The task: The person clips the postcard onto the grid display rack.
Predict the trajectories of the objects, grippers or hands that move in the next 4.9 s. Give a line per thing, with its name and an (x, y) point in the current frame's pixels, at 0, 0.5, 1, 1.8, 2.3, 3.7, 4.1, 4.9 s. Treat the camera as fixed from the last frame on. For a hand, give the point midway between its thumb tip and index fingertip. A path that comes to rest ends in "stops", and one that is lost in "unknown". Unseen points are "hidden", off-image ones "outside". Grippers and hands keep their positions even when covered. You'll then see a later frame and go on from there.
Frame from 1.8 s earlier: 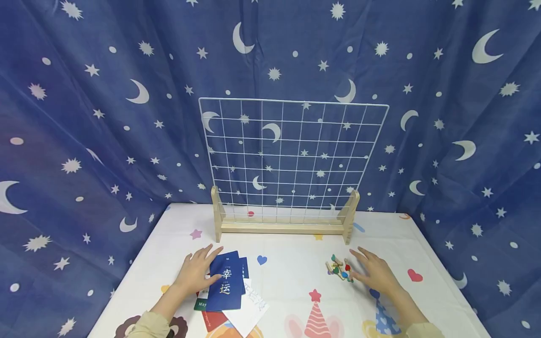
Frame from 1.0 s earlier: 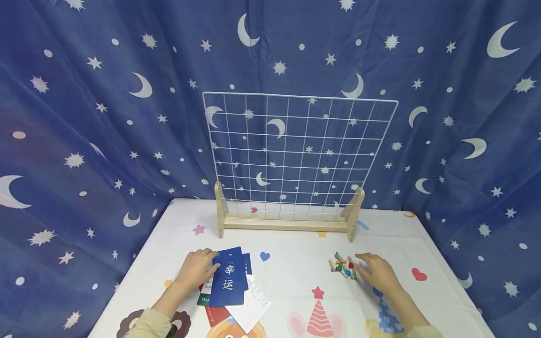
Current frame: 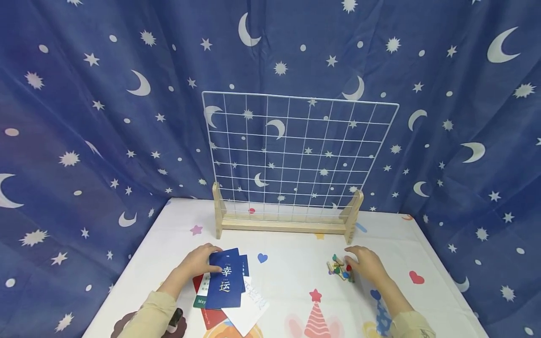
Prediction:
blue postcard with two large characters: (225, 278) (225, 278) (225, 278) (224, 281) (225, 277) (233, 267) (239, 260) (239, 242)
left hand: (221, 261) (221, 267) (221, 269) (219, 267) (216, 262) (224, 256) (227, 252) (227, 238)

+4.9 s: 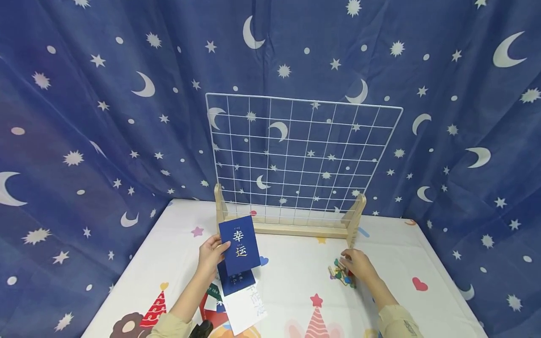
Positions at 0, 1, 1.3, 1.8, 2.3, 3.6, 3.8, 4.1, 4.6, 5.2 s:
blue postcard with two large characters: (240, 244) (237, 243) (237, 242) (238, 242) (235, 240) (234, 231) (230, 225) (222, 224) (227, 213) (234, 200)
wooden clip with red decoration: (350, 274) (350, 274) (350, 274) (351, 274) (351, 269) (353, 242) (350, 242) (341, 243) (330, 228) (315, 216)
left hand: (228, 239) (225, 237) (226, 237) (226, 237) (223, 235) (220, 225) (216, 220) (209, 217) (210, 207) (219, 201)
right hand: (340, 259) (340, 264) (347, 264) (350, 267) (350, 266) (347, 241) (344, 243) (335, 243) (327, 230) (314, 216)

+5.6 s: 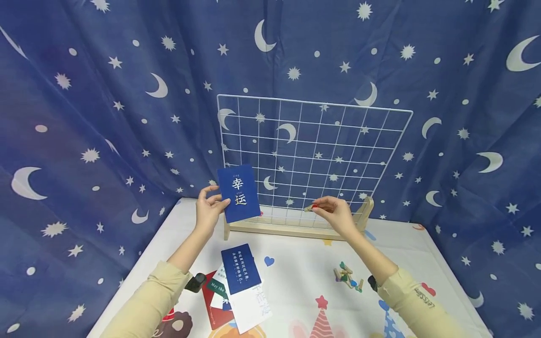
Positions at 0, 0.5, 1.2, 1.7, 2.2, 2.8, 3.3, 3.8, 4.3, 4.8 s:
blue postcard with two large characters: (239, 193) (230, 178) (234, 159) (239, 143) (241, 133) stops
wooden clip with red decoration: (311, 207) (306, 184) (294, 154) (279, 125) (273, 111) (269, 105) (263, 110) stops
left hand: (222, 193) (217, 182) (220, 161) (223, 145) (226, 136) (227, 135) (229, 133) (227, 131) stops
right hand: (312, 207) (307, 182) (296, 151) (282, 127) (276, 110) (270, 102) (265, 105) (265, 106) (271, 107) (273, 109)

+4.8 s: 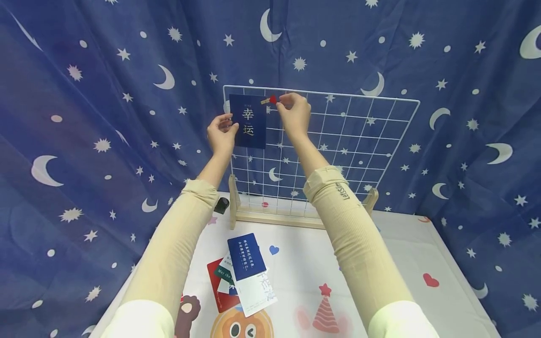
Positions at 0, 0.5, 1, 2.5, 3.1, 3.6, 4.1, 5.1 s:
left hand: (233, 120) (236, 122) (239, 133) (235, 179) (239, 196) (243, 210) (247, 224) (243, 239)
right hand: (278, 100) (283, 107) (290, 120) (313, 180) (320, 214) (330, 228) (348, 245) (357, 257)

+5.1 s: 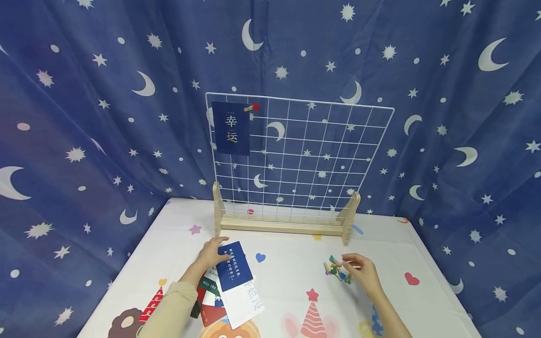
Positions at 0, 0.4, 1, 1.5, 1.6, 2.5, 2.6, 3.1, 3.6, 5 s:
blue postcard with lines of white text: (232, 266) (232, 266) (233, 266) (234, 266) (234, 265) (230, 272) (231, 273) (229, 273) (233, 266) (246, 244)
left hand: (228, 247) (225, 252) (227, 256) (226, 256) (226, 256) (217, 258) (217, 259) (218, 260) (221, 253) (231, 241)
right hand: (342, 259) (347, 257) (353, 256) (355, 256) (355, 257) (358, 264) (357, 263) (352, 260) (347, 258) (338, 258)

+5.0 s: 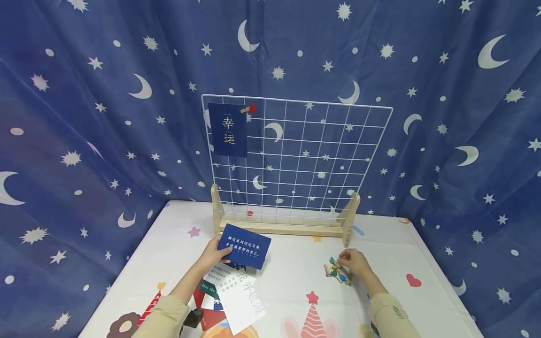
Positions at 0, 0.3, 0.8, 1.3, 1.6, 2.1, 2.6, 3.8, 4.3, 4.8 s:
blue postcard with lines of white text: (244, 246) (248, 244) (249, 237) (252, 234) (255, 232) (260, 229) (262, 224) (268, 200) (273, 187) (277, 176)
wooden clip with green decoration: (335, 262) (335, 262) (335, 261) (333, 262) (333, 261) (334, 260) (339, 255) (341, 247) (332, 243) (326, 236)
left hand: (230, 243) (232, 239) (234, 235) (238, 230) (240, 228) (244, 227) (245, 222) (253, 197) (257, 186) (262, 178)
right hand: (338, 260) (337, 260) (337, 260) (333, 262) (330, 261) (332, 261) (336, 258) (336, 252) (329, 245) (324, 235)

